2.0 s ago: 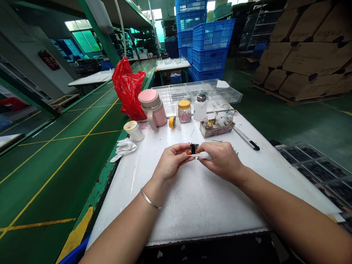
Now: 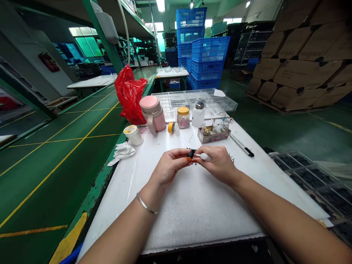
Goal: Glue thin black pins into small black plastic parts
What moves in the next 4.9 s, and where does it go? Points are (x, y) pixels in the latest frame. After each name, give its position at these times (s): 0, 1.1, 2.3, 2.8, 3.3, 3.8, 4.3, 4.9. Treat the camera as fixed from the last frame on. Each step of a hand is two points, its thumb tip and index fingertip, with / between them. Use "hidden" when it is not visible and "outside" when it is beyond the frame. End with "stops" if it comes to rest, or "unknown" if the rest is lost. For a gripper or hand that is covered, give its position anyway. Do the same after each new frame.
white glue squeeze bottle: (205, 157) (217, 148) (216, 148) (216, 148) (216, 148) (221, 136) (204, 156) (203, 156)
left hand: (193, 158)/(192, 152) (191, 161)/(189, 146) (188, 163)/(190, 146) (188, 163)/(191, 146) (188, 163)/(190, 146) (189, 162)/(189, 145) (194, 159)/(187, 145) (192, 160)/(186, 146)
right hand: (192, 158)/(196, 159) (210, 151)/(212, 147) (209, 151)/(212, 148) (209, 151)/(212, 148) (208, 151)/(212, 148) (217, 139)/(221, 133) (191, 161)/(195, 165) (189, 160)/(192, 164)

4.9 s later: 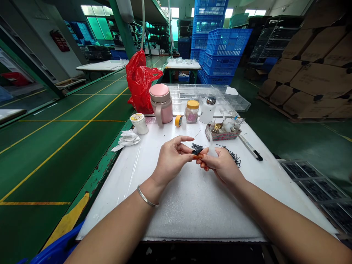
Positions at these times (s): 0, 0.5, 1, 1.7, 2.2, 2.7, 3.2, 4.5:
white glue squeeze bottle: (212, 153) (214, 147) (215, 154) (215, 152) (214, 149) (213, 152) (216, 155) (229, 145)
small black plastic part: (198, 150) (199, 147) (199, 146) (198, 147) (200, 147) (200, 149) (200, 149) (212, 146)
left hand: (200, 155)/(194, 140) (201, 152)/(195, 139) (200, 150)/(194, 139) (200, 152)/(193, 138) (201, 151)/(194, 137) (199, 153)/(195, 135) (203, 152)/(201, 155) (197, 155)/(201, 155)
right hand: (197, 155)/(199, 159) (200, 149)/(202, 155) (202, 151)/(202, 154) (200, 151)/(201, 154) (199, 150)/(201, 152) (200, 153)/(203, 158) (204, 153)/(204, 155) (215, 145)/(218, 151)

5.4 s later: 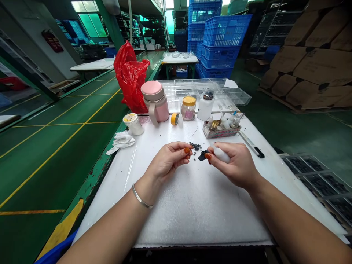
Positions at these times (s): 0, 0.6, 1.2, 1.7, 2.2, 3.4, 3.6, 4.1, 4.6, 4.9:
white glue squeeze bottle: (221, 154) (221, 159) (223, 163) (218, 164) (214, 163) (210, 163) (211, 160) (206, 162) (203, 165) (210, 158)
small black plastic part: (202, 155) (202, 158) (203, 162) (200, 163) (198, 163) (198, 163) (199, 162) (196, 161) (196, 159) (198, 156)
tiny black pin piece: (191, 150) (187, 148) (187, 152) (192, 157) (191, 157) hidden hidden hidden hidden hidden
left hand: (193, 150)/(191, 149) (191, 152)/(187, 147) (193, 154)/(189, 151) (196, 159)/(194, 154) (197, 160)/(196, 154) (199, 157)/(196, 157) (199, 156)/(197, 157) (197, 156)/(194, 155) (197, 160)/(194, 157) (191, 147)/(193, 143)
right hand: (206, 155)/(210, 161) (207, 158)/(208, 160) (207, 162)/(208, 163) (207, 163)/(206, 166) (204, 163)/(204, 166) (205, 163)/(203, 165) (203, 162)/(202, 165) (204, 162)/(201, 163) (207, 164)/(201, 163) (203, 156)/(202, 159)

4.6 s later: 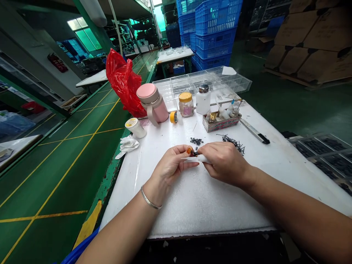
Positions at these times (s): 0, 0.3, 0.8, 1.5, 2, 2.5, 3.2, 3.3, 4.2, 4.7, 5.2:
white glue squeeze bottle: (202, 158) (209, 151) (211, 147) (212, 143) (212, 146) (212, 146) (232, 127) (242, 117) (249, 98) (239, 120) (240, 122)
small black plastic part: (195, 154) (197, 151) (198, 148) (198, 144) (195, 145) (194, 147) (195, 149) (196, 150) (198, 150) (199, 152) (200, 153)
thin applicator stick: hidden hidden hidden (239, 103) (239, 103) (239, 103) (239, 103) (239, 103) (236, 103) (208, 138) (209, 138)
left hand: (196, 155)/(194, 152) (188, 143)/(191, 139) (193, 147)/(198, 143) (200, 151)/(198, 138) (198, 150)/(196, 141) (198, 151)/(193, 137) (199, 154)/(190, 134) (198, 155)/(190, 134) (199, 156)/(191, 132) (199, 159)/(194, 133) (200, 159)/(194, 133)
right hand: (206, 157)/(200, 157) (202, 150)/(202, 153) (200, 148)/(208, 156) (201, 145)/(205, 153) (198, 148)/(201, 154) (198, 150)/(202, 154) (214, 129)/(215, 131) (222, 119)/(223, 119) (237, 100)/(241, 101) (216, 122)/(223, 127) (219, 122)/(225, 127)

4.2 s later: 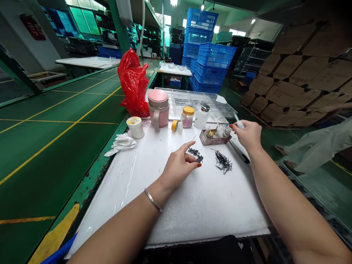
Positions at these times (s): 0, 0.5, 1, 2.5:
white glue squeeze bottle: (241, 125) (241, 140) (241, 141) (217, 155)
thin applicator stick: (231, 126) (214, 149) (214, 150) (232, 129)
right hand: (233, 124)/(235, 126) (224, 137)/(226, 142) (225, 138)/(227, 143) (204, 160)/(205, 163)

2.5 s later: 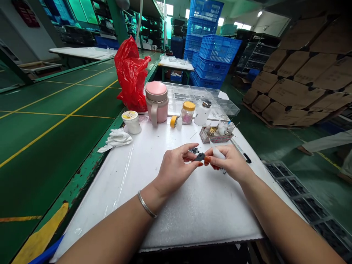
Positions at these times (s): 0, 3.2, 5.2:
white glue squeeze bottle: (218, 154) (201, 154) (203, 156)
small black plastic part: (200, 157) (191, 155) (193, 157)
right hand: (204, 160)/(204, 162) (194, 159)/(198, 156) (195, 159)/(198, 160)

